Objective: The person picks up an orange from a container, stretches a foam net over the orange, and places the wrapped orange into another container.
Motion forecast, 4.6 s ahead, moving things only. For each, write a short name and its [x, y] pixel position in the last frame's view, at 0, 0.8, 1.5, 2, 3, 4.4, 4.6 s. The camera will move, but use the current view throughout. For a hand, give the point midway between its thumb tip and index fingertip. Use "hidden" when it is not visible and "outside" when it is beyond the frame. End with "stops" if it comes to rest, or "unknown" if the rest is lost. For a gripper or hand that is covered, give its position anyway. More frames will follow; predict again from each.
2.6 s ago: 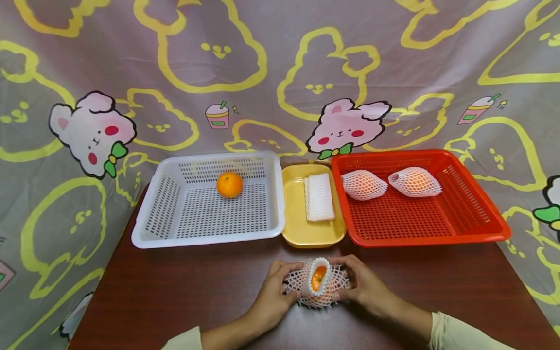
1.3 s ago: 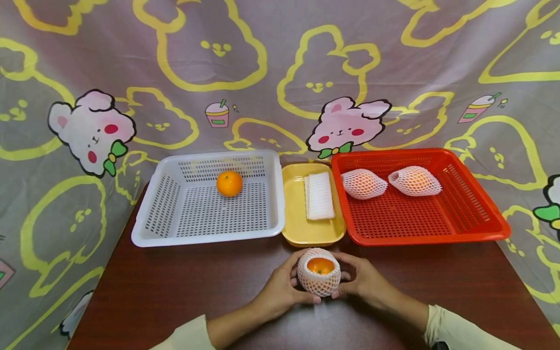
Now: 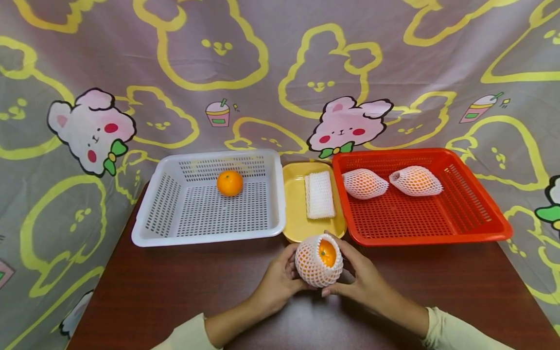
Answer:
orange: [318, 262] [319, 261] [310, 257] [313, 255] [314, 252] [321, 249] [324, 245]
white foam net: [318, 262] [320, 261] [312, 257] [315, 256] [314, 253] [322, 250] [324, 246]
left hand: [313, 266] [314, 265] [309, 260] [307, 259] [308, 256] [307, 248] [312, 244]
right hand: [324, 264] [325, 264] [321, 259] [324, 261] [326, 244] [329, 254] [332, 251]

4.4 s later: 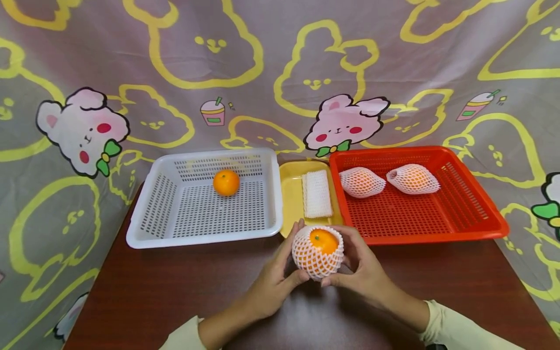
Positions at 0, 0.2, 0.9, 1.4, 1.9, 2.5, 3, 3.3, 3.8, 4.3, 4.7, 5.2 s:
orange: [318, 251] [320, 247] [367, 214] [382, 210] [373, 213] stops
white foam net: [318, 253] [320, 249] [368, 215] [382, 211] [373, 213] stops
orange: [226, 183] [226, 183] [226, 183] [226, 183] [226, 183] [226, 183] [226, 183] [226, 183] [223, 182] [221, 182] [225, 172] [261, 175]
left hand: [303, 248] [309, 245] [341, 225] [365, 228] [364, 235] [356, 231] [282, 190] [222, 168] [211, 177] [221, 181] [225, 173] [259, 175]
right hand: [326, 255] [329, 251] [365, 214] [381, 208] [375, 210] [374, 211] [354, 193] [289, 170] [228, 175] [226, 182] [227, 172] [266, 174]

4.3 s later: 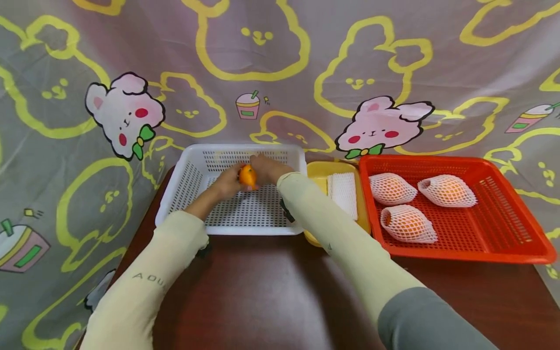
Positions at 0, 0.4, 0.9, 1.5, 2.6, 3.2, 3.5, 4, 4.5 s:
orange: [248, 176] [254, 167] [297, 173] [351, 241] [337, 282] stops
left hand: [248, 175] [253, 167] [293, 173] [350, 243] [337, 284] stops
right hand: [253, 176] [256, 167] [301, 172] [360, 243] [343, 285] [343, 287] [343, 260] [346, 196] [343, 185]

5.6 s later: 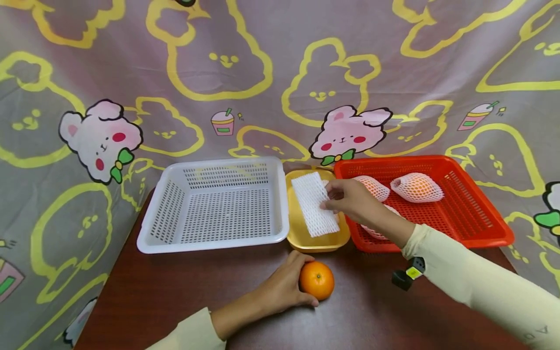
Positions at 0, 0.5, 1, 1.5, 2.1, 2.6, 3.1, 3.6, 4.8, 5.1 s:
white foam net: [315, 204] [332, 223] [322, 248] [317, 256] [315, 272] [309, 269] [310, 257] [317, 263] [315, 279] [316, 281]
left hand: [316, 282] [315, 275] [313, 251] [315, 253] [318, 252] [316, 253] [305, 243] [311, 256] [294, 267] [297, 270]
right hand: [322, 203] [339, 226] [329, 254] [329, 260] [318, 250] [313, 249] [315, 248] [322, 253] [332, 264] [332, 265]

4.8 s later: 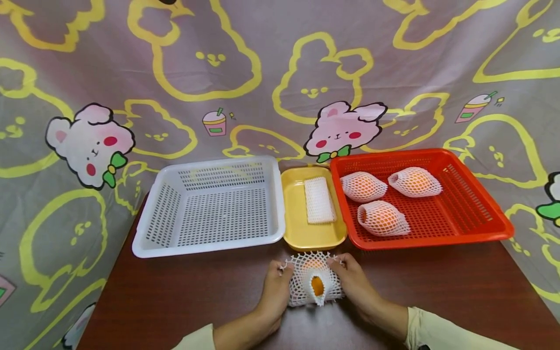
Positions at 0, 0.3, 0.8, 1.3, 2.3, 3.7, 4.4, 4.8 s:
orange: [314, 278] [314, 278] [315, 278] [315, 274] [305, 261] [316, 241] stops
white foam net: [312, 279] [313, 281] [314, 280] [315, 277] [306, 267] [317, 246] stops
left hand: [292, 267] [294, 270] [295, 269] [296, 261] [295, 248] [304, 243] stops
right hand: [330, 263] [330, 264] [330, 260] [328, 253] [320, 262] [326, 240] stops

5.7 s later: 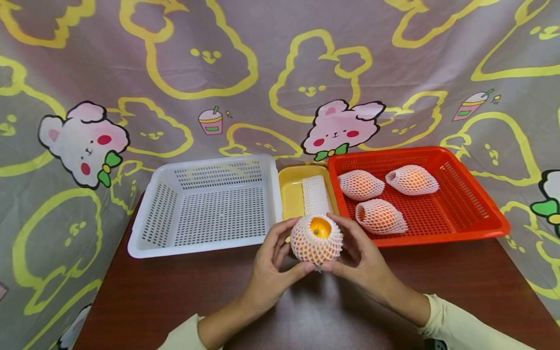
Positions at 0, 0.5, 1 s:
orange: [316, 239] [320, 242] [390, 206]
white foam net: [316, 241] [320, 244] [391, 207]
left hand: [305, 243] [309, 245] [338, 237]
right hand: [327, 240] [325, 244] [389, 209]

